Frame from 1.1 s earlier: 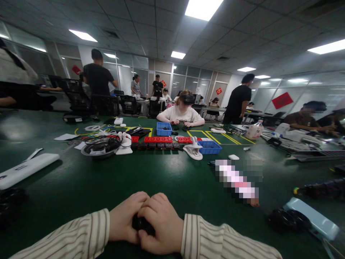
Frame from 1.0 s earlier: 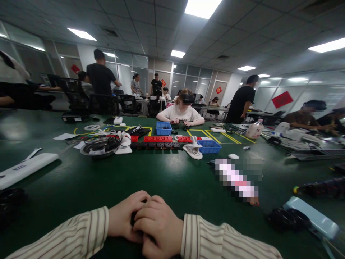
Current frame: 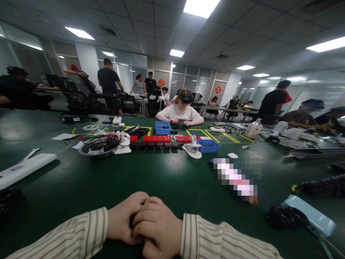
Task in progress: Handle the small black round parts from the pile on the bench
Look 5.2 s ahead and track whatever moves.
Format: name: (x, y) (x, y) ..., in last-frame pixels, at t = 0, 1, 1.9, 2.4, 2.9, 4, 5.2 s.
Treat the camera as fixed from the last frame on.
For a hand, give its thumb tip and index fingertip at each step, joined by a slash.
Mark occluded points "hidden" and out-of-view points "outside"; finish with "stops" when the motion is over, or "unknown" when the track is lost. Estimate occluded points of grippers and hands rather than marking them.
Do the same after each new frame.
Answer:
right hand: (142, 244)/(136, 238) (141, 244)/(134, 239) (140, 237)/(136, 230) (129, 253)/(132, 216) (138, 237)/(137, 225) (139, 240)/(135, 228) (136, 247)/(131, 235)

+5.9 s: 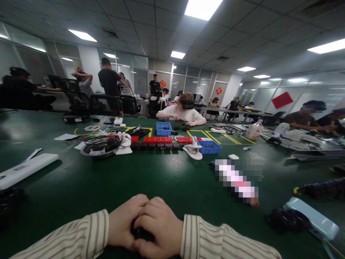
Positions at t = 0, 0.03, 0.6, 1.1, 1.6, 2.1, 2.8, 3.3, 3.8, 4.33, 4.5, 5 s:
small black round part: (142, 230) (142, 230) (142, 229) (139, 221) (143, 223) (139, 221) (143, 221) (141, 226) (142, 225) (141, 230) (142, 227) (140, 225)
left hand: (142, 251)/(153, 223) (141, 250)/(152, 224) (141, 258)/(159, 210) (140, 232)/(150, 219) (144, 248)/(155, 204) (142, 241)/(150, 220) (144, 239)/(150, 216) (143, 242)/(159, 208) (143, 239)/(151, 216) (141, 251)/(159, 209) (142, 249)/(156, 209) (137, 242)/(151, 223)
right hand: (134, 249)/(135, 230) (135, 248)/(135, 232) outside/(134, 217) (142, 231)/(138, 224) (132, 248)/(138, 209) (143, 240)/(136, 235) (131, 239)/(141, 214) (140, 242)/(129, 228) (136, 237)/(139, 219) (136, 252)/(131, 232) (127, 255)/(136, 214) (140, 239)/(137, 229)

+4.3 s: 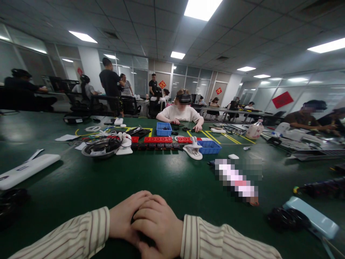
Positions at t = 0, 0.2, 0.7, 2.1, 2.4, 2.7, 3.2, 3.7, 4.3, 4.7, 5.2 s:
small black round part: (142, 229) (142, 225) (140, 224) (142, 224) (142, 222) (139, 222) (143, 218) (139, 218) (144, 213) (143, 219) (145, 215)
left hand: (142, 249)/(159, 208) (143, 248)/(156, 209) (138, 240)/(151, 222) (143, 248)/(154, 209) (145, 239)/(152, 216) (140, 240)/(151, 224) (148, 236)/(152, 210) (143, 229)/(152, 212) (145, 227)/(148, 210) (141, 230)/(151, 214) (150, 232)/(150, 210)
right hand: (137, 250)/(131, 230) (127, 253)/(137, 213) (140, 238)/(137, 227) (127, 252)/(138, 214) (132, 237)/(141, 215) (143, 241)/(136, 232) (132, 235)/(142, 210) (146, 234)/(135, 227) (140, 224)/(143, 209) (147, 232)/(137, 220) (134, 228)/(144, 209)

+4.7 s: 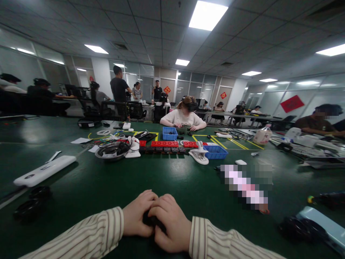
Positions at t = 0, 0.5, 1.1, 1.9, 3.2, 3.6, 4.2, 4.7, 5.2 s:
left hand: (151, 231)/(161, 216) (160, 234)/(159, 212) (154, 235)/(166, 214) (151, 229)/(156, 218) (157, 232)/(159, 214) (156, 225)/(161, 208) (159, 233)/(160, 207) (153, 234)/(163, 212) (157, 231)/(158, 212)
right hand: (158, 232)/(149, 220) (146, 227)/(154, 210) (157, 238)/(145, 230) (159, 228)/(151, 220) (157, 230)/(149, 216) (153, 220)/(152, 206) (148, 226)/(152, 206) (158, 232)/(148, 222) (150, 223)/(154, 210)

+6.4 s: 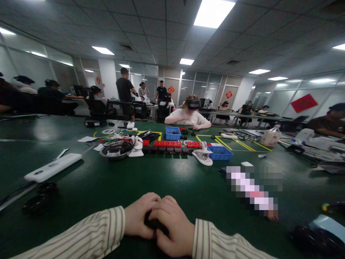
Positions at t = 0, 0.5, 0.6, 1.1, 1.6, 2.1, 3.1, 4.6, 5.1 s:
left hand: (153, 237)/(164, 217) (158, 232)/(161, 214) (157, 234)/(161, 217) (156, 249)/(167, 208) (155, 241)/(162, 222) (157, 251)/(166, 209) (158, 243)/(165, 212) (155, 253)/(166, 220) (158, 236)/(162, 217)
right hand: (159, 236)/(149, 224) (153, 226)/(155, 214) (155, 227)/(154, 217) (148, 238)/(150, 212) (158, 235)/(152, 227) (145, 242)/(153, 212) (143, 246)/(152, 214) (158, 246)/(147, 239) (151, 232)/(153, 218)

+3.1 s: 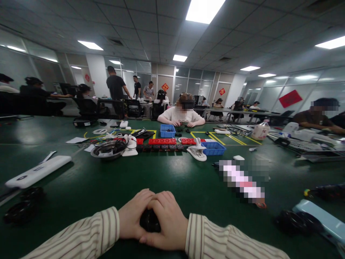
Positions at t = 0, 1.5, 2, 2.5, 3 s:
left hand: (153, 240)/(160, 209) (150, 249)/(161, 216) (154, 232)/(157, 214) (151, 240)/(162, 211) (152, 233)/(158, 212)
right hand: (137, 243)/(147, 212) (152, 242)/(141, 236) (145, 229)/(148, 216) (151, 243)/(141, 230) (144, 227)/(149, 210)

